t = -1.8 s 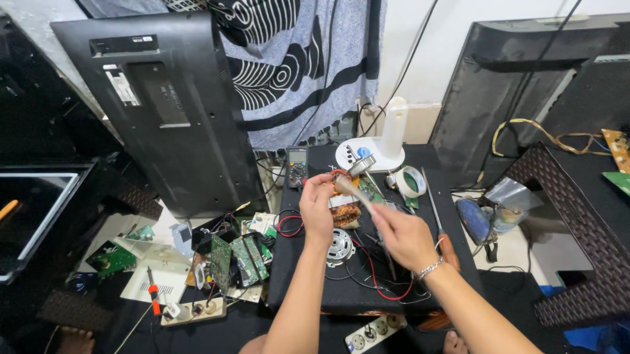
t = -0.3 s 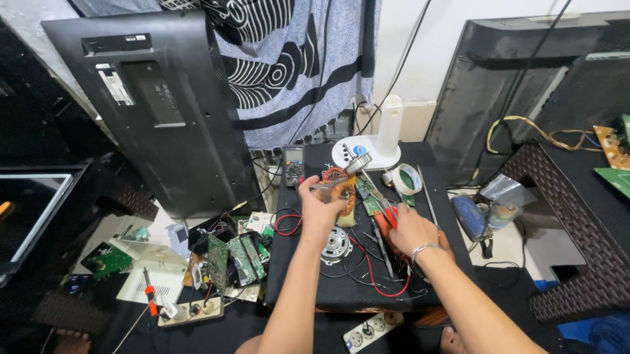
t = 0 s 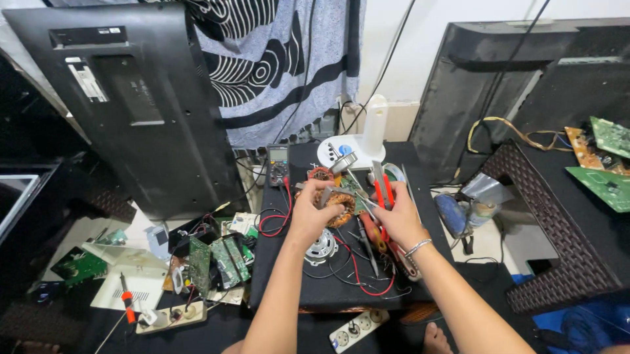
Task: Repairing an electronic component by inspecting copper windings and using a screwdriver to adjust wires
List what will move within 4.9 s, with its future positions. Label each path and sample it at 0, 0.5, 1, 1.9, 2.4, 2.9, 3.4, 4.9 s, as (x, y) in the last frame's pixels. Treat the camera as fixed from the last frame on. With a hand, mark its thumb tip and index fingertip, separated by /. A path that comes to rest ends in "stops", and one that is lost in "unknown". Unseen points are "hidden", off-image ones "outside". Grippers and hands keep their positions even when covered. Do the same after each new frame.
red utility knife: (383, 189) (374, 207) (362, 215) (355, 202) (359, 206) (363, 203) (361, 207) (400, 206)
thin metal blade: (325, 196) (316, 190) stops
left hand: (342, 210)/(331, 184) (344, 202)/(328, 180) (318, 186)/(325, 186) (332, 188)/(325, 183) stops
right hand: (375, 209)/(382, 190) (355, 205)/(358, 196) (348, 205)/(351, 204) (355, 205)/(353, 199) (355, 207)/(354, 203) (358, 205)/(357, 201) (355, 206)/(354, 203) (357, 208)/(351, 197)

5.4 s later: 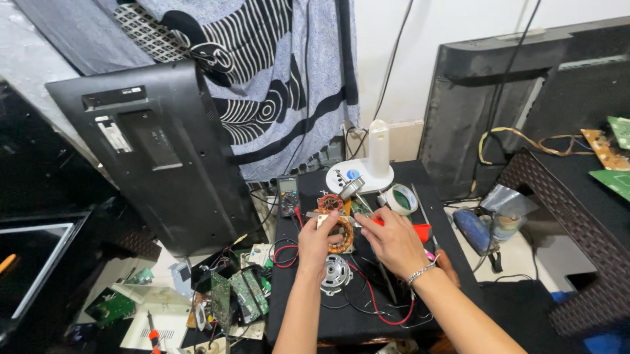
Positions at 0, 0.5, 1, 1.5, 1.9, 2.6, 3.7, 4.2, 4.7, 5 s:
red utility knife: (409, 230) (426, 236) (408, 228) (421, 228) (407, 228) (413, 230) (418, 234) (410, 228) stops
right hand: (362, 231)/(355, 218) (373, 222)/(363, 209) (366, 230)/(357, 219) (374, 219)/(365, 209) (363, 228)/(354, 219) (366, 227)/(355, 219) (365, 225)/(357, 217) (360, 226)/(355, 220) stops

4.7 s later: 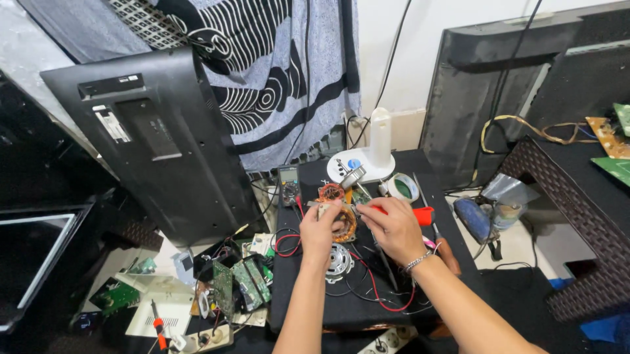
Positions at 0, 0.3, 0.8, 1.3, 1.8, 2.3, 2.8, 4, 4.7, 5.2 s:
red utility knife: (415, 215) (413, 216) (422, 236) (407, 254) (393, 271) (395, 271) (396, 270) (396, 269) (392, 270) (394, 275)

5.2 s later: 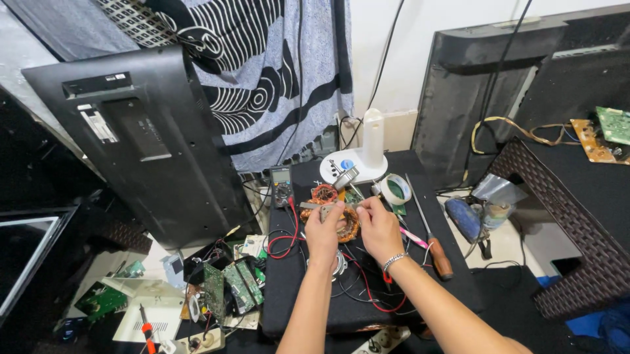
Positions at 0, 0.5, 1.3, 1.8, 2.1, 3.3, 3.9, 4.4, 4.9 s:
red utility knife: (387, 275) (383, 268) (410, 227) (418, 217) (415, 214) (414, 214) (422, 216) (428, 218) (416, 220)

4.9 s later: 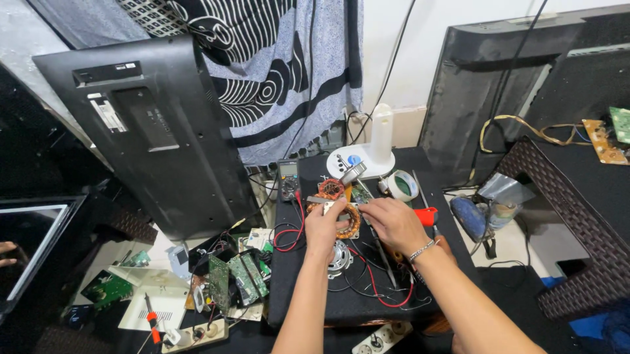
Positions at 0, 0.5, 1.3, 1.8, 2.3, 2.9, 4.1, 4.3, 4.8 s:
red utility knife: (423, 216) (429, 214) (410, 247) (398, 266) (392, 267) (394, 271) (400, 273) (398, 271) (398, 265)
right hand: (363, 214)/(359, 208) (370, 209)/(365, 203) (377, 201)/(372, 199) (373, 204)/(373, 203) (371, 203)/(373, 202) (371, 203)/(373, 203) (368, 207)/(368, 206) (373, 204)/(374, 202) (368, 203)/(369, 199)

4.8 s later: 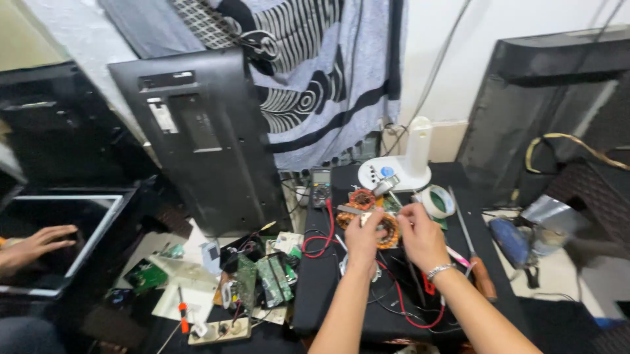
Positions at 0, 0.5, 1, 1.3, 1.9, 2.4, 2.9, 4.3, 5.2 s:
copper-wound motor stator with square steel core: (382, 230) (384, 231) (385, 232) (384, 232) (384, 233) (383, 232) (384, 232) (380, 232) (365, 228)
red utility knife: (428, 283) (431, 286) (435, 286) (434, 285) (431, 288) (431, 290) (428, 289) hidden (393, 260)
left hand: (383, 207)/(375, 211) (385, 210)/(375, 210) (388, 210)/(378, 211) (387, 210)/(377, 212) (387, 212)/(376, 211) (387, 211)/(375, 212) (386, 211)/(375, 212) (383, 211)/(374, 213) (361, 205)/(357, 212)
right hand: (400, 216)/(401, 212) (403, 217)/(402, 214) (401, 218)/(400, 216) (401, 218)/(400, 216) (401, 218)/(400, 216) (402, 219)/(401, 217) (403, 217)/(402, 215) (398, 219)/(397, 217) (418, 203)/(414, 193)

